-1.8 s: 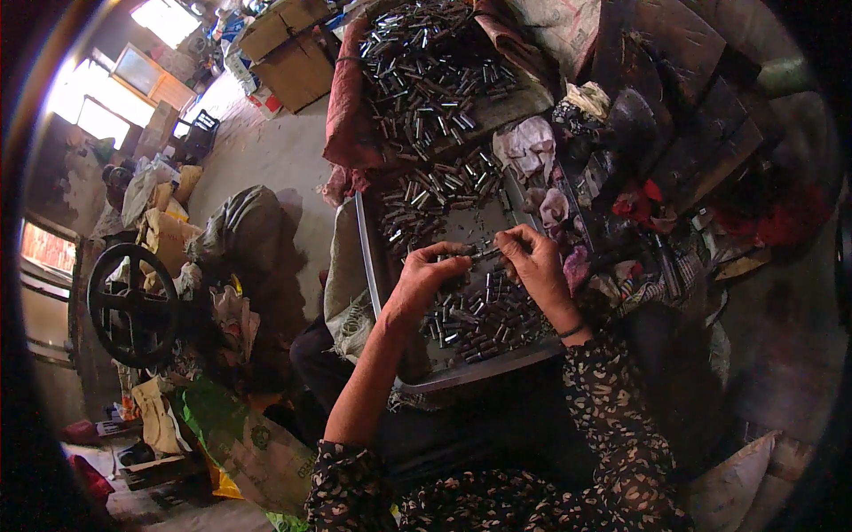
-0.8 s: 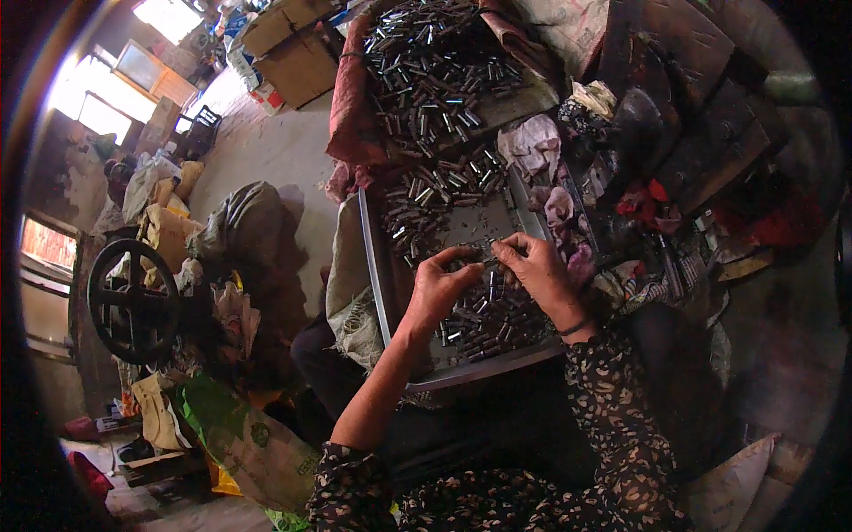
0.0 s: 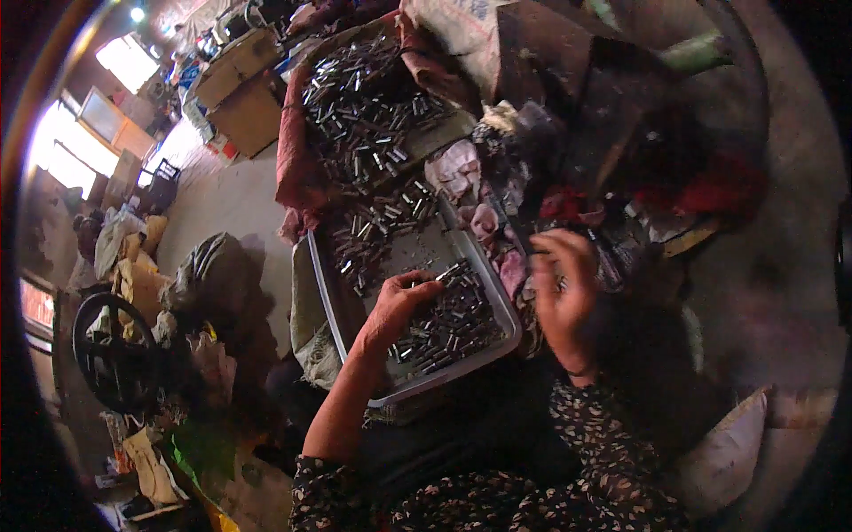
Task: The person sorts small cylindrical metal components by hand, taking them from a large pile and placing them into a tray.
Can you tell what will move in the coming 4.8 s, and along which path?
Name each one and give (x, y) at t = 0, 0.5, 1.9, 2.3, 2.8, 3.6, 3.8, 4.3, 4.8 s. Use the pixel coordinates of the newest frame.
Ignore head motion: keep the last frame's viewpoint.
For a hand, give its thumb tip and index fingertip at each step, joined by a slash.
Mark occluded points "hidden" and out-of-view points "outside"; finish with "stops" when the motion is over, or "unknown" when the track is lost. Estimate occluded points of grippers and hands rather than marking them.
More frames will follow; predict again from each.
handful of small metal cylinders: (421, 290) (484, 234) (486, 201) (380, 277) (363, 303) (385, 309) (380, 306) (382, 303) (379, 312)
left hand: (440, 284)/(441, 283) (496, 235)/(496, 237) (491, 193)/(492, 195) (361, 248)/(380, 243) (341, 283)/(356, 275) (373, 287)/(390, 282) (364, 287)/(379, 280) (372, 276)/(387, 278) (362, 287)/(377, 285)
right hand: (536, 259)/(540, 242) (739, 155)/(768, 159) (713, 152)/(746, 130) (434, 331)/(429, 322) (443, 260)/(438, 257) (446, 216)/(437, 211) (449, 230)/(448, 227) (444, 251)/(441, 247) (429, 296)/(425, 294)

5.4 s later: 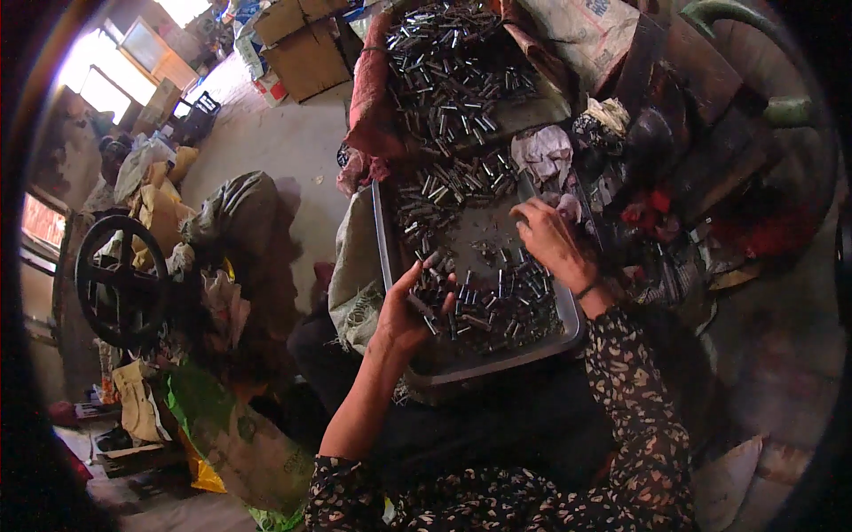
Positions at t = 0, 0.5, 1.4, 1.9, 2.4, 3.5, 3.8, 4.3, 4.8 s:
handful of small metal cylinders: (430, 290) (430, 280) (446, 271) (475, 253) (462, 258) (469, 269) (468, 269) (471, 273) (470, 278)
left hand: (412, 262)/(433, 258) (412, 253)/(430, 251) (433, 239)/(443, 238) (480, 268)/(480, 258) (470, 270)/(466, 253) (479, 275)/(476, 264) (479, 275)/(477, 266) (481, 274)/(479, 266) (480, 277)/(480, 276)
right hand: (516, 225)/(510, 215) (497, 235)/(492, 231) (489, 279)/(484, 260) (518, 247)/(520, 238) (513, 259)/(512, 247) (508, 254)/(502, 257) (507, 253)/(499, 258) (501, 257)/(494, 261) (500, 258)/(491, 268)

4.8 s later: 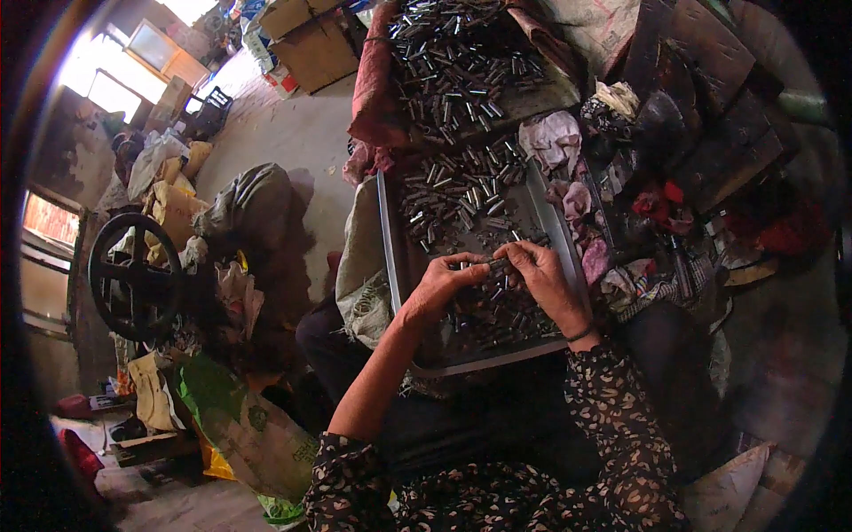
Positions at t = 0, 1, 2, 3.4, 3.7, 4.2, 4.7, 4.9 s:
handful of small metal cylinders: (477, 267) (370, 254) (571, 199) (520, 200) (434, 264) (477, 291) stops
left hand: (487, 267)/(488, 266) (370, 240)/(376, 244) (578, 188)/(581, 201) (520, 179)/(528, 176) (431, 238)/(444, 235) (489, 296)/(488, 285) (493, 298)/(491, 294) (496, 301)/(491, 294)
right hand: (507, 248)/(499, 257) (509, 289)/(501, 284) (806, 193)/(823, 200) (577, 292)/(574, 283) (491, 312)/(487, 304) (504, 312)/(498, 301) (509, 307)/(504, 291) (510, 307)/(509, 292)

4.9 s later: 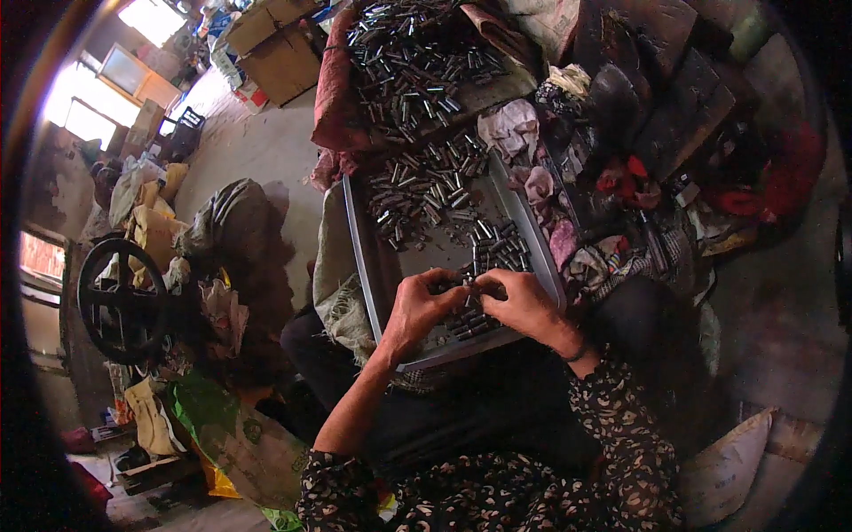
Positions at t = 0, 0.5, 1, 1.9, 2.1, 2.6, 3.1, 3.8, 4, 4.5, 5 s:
handful of small metal cylinders: (453, 286) (457, 289) (458, 292) (468, 279) (473, 264) (475, 271) (474, 263) (485, 276) (489, 280) (502, 284) (457, 278)
left hand: (465, 292)/(460, 286) (469, 299)/(466, 289) (470, 302)/(465, 291) (486, 279)/(488, 275) (491, 268)/(488, 254) (498, 277)/(493, 259) (497, 264)/(494, 252) (493, 281)/(492, 267) (498, 285)/(495, 270) (505, 292)/(502, 274) (475, 280)/(469, 263)
right hand: (481, 297)/(478, 282) (483, 301)/(483, 286) (482, 303)/(485, 289) (581, 221)/(581, 207) (535, 257)/(535, 242) (550, 245)/(553, 226) (574, 221)/(576, 204) (512, 282)/(514, 266) (515, 287)/(517, 271) (516, 291)/(520, 275) (560, 232)/(568, 210)

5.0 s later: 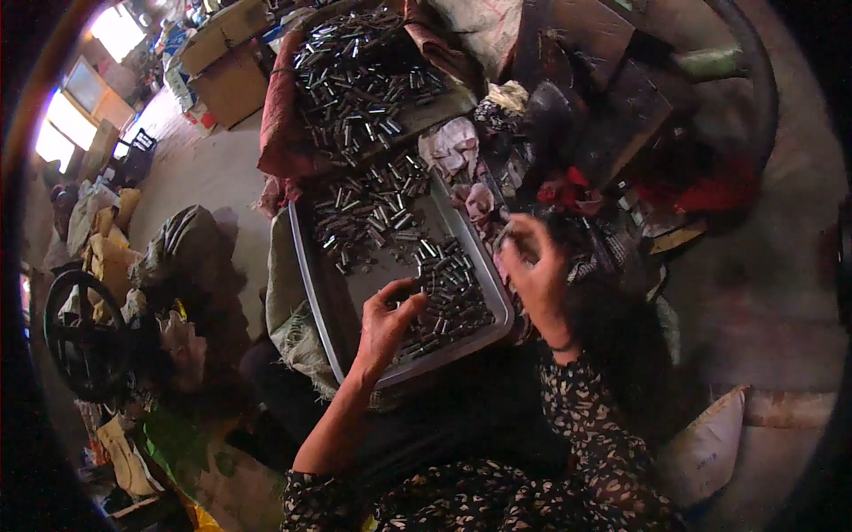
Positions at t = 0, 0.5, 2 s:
handful of small metal cylinders: (406, 298) (412, 299) (402, 247)
left hand: (424, 298)/(417, 282) (429, 297)/(428, 287) (413, 254)/(406, 252)
right hand: (506, 245)/(512, 223) (492, 254)/(494, 240) (451, 240)/(450, 229)

